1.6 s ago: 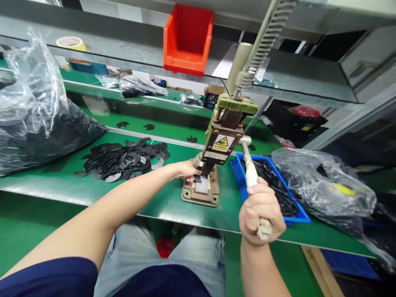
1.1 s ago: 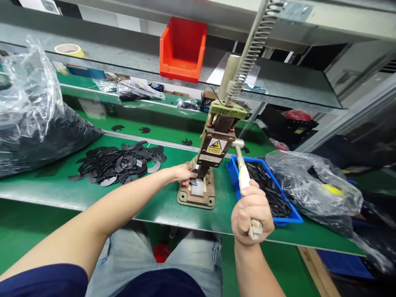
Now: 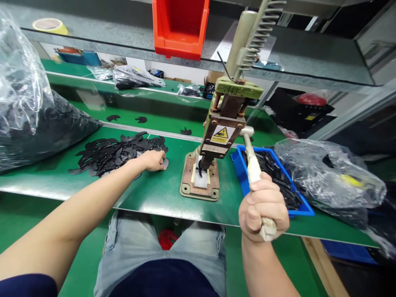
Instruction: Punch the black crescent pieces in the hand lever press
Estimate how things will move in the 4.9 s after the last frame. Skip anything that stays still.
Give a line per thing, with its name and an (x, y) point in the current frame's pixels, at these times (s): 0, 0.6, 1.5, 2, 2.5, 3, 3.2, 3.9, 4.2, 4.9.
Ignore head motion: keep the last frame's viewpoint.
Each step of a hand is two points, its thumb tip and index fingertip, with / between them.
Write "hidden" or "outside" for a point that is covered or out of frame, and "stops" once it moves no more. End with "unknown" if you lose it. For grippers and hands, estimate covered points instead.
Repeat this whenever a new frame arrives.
taped press lever: (254, 170) (252, 168) (251, 168) (250, 167) (248, 166) (290, 157) (314, 122) (322, 124) stops
black crescent piece: (200, 169) (200, 169) (200, 169) (200, 169) (200, 169) (197, 166) (187, 168) (185, 202) (185, 204) (204, 200)
black crescent piece: (165, 163) (174, 170) (186, 164) (191, 163) (191, 164) (189, 169) (179, 171) (187, 186) (189, 189) (191, 189)
left hand: (165, 167)/(164, 158) (172, 174)/(175, 167) (191, 158)/(186, 163) (197, 164)/(192, 166) (199, 165)/(192, 167) (199, 164)/(192, 169) (190, 166)/(182, 171) (189, 190)/(176, 196) (193, 189)/(177, 198) (200, 194)/(188, 201)
right hand: (250, 204)/(252, 211) (251, 203)/(252, 209) (250, 203)/(253, 210) (250, 203)/(253, 210) (253, 201)/(255, 210) (292, 172)/(329, 143) (280, 150)/(316, 123) (192, 198)/(190, 196) (191, 200)/(190, 199) (197, 197)/(198, 197)

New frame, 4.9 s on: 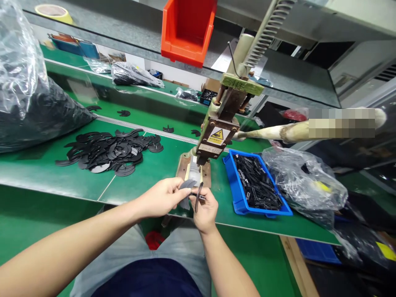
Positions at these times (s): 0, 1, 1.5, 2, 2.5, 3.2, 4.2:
black crescent piece: (198, 196) (213, 188) hidden hidden hidden hidden hidden
black crescent piece: (187, 185) (205, 189) hidden hidden hidden hidden hidden
small black plastic clip: hidden hidden hidden hidden hidden (197, 192) (190, 176)
left hand: (195, 191)/(183, 197) (186, 184)/(181, 190) (179, 189)/(175, 194) (177, 190)/(173, 195) (177, 190)/(173, 194) (194, 201)/(197, 188) (192, 182)/(190, 177)
right hand: (191, 195)/(192, 195) (219, 188)/(214, 188) unknown

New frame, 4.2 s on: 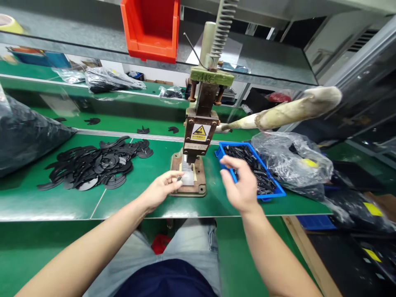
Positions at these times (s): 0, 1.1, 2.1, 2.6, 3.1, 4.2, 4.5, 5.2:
taped press lever: (272, 118) (230, 161) (231, 161) (232, 162) (232, 162) (230, 161) stops
black crescent piece: hidden hidden (165, 159) (178, 166) (182, 169) (187, 166) stops
black crescent piece: hidden hidden (147, 154) (147, 154) (147, 154) (148, 151) (155, 157) (165, 162)
left hand: (184, 182)/(182, 176) (162, 155)/(163, 151) (175, 165)/(162, 164) (185, 160)/(178, 163) (191, 164)/(183, 166) (149, 154)/(149, 150) (156, 161)/(156, 157) (169, 166)/(164, 161)
right hand: (224, 172)/(225, 157) (227, 190)/(229, 197) stops

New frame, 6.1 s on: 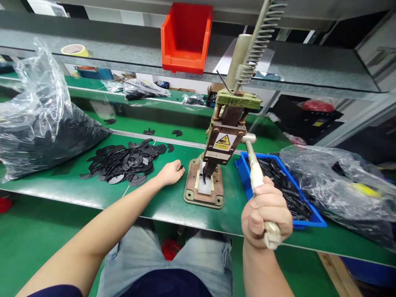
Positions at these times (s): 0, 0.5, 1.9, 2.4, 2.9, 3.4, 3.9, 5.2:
taped press lever: (256, 175) (256, 175) (258, 173) (310, 136) stops
black crescent piece: (204, 175) (204, 175) (204, 175) (197, 189) (207, 205) (203, 204) hidden hidden
black crescent piece: (182, 168) (195, 170) (196, 172) (182, 190) (191, 203) (200, 194) (209, 198) hidden
left hand: (186, 172)/(179, 171) (200, 174)/(194, 167) (203, 172)/(196, 174) (193, 186)/(183, 189) (205, 199)/(193, 203) (202, 201)/(191, 207) (209, 202)/(195, 210) (190, 195)/(186, 202)
right hand: (253, 212)/(254, 216) (253, 212)/(255, 216) (264, 206)/(266, 209) (221, 186)/(226, 174) (199, 203)/(201, 203) (205, 208)/(203, 205) (211, 213)/(206, 211) unknown

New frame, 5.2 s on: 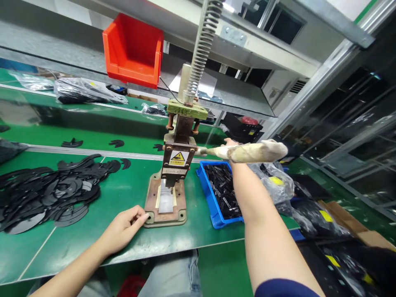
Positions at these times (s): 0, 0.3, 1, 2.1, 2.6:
taped press lever: (239, 153) (239, 153) (239, 153) (239, 153) (227, 166)
small black plastic clip: hidden hidden hidden (157, 211) (165, 188)
left hand: (148, 215)/(144, 223) (148, 215)/(143, 224) (147, 217)/(142, 224) (150, 215)/(154, 214) (157, 192)/(164, 191)

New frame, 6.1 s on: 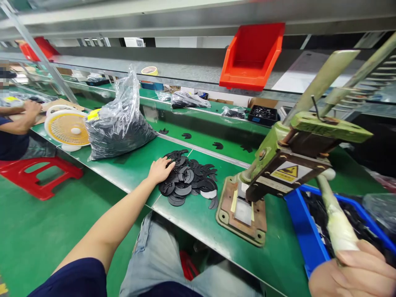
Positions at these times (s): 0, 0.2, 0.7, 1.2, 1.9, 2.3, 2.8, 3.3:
taped press lever: hidden hidden (342, 230) (343, 233) (346, 237) (349, 240) (348, 239) (346, 238)
black crescent piece: hidden hidden (171, 177) (170, 192) (221, 198) (239, 199) (238, 199) (242, 203)
left hand: (174, 163)/(171, 160) (177, 165)/(174, 162) (177, 177)/(174, 173) (173, 194)/(173, 189) (223, 198)/(217, 193) (246, 198)/(235, 196) (248, 202)/(241, 198) (230, 195)/(228, 198)

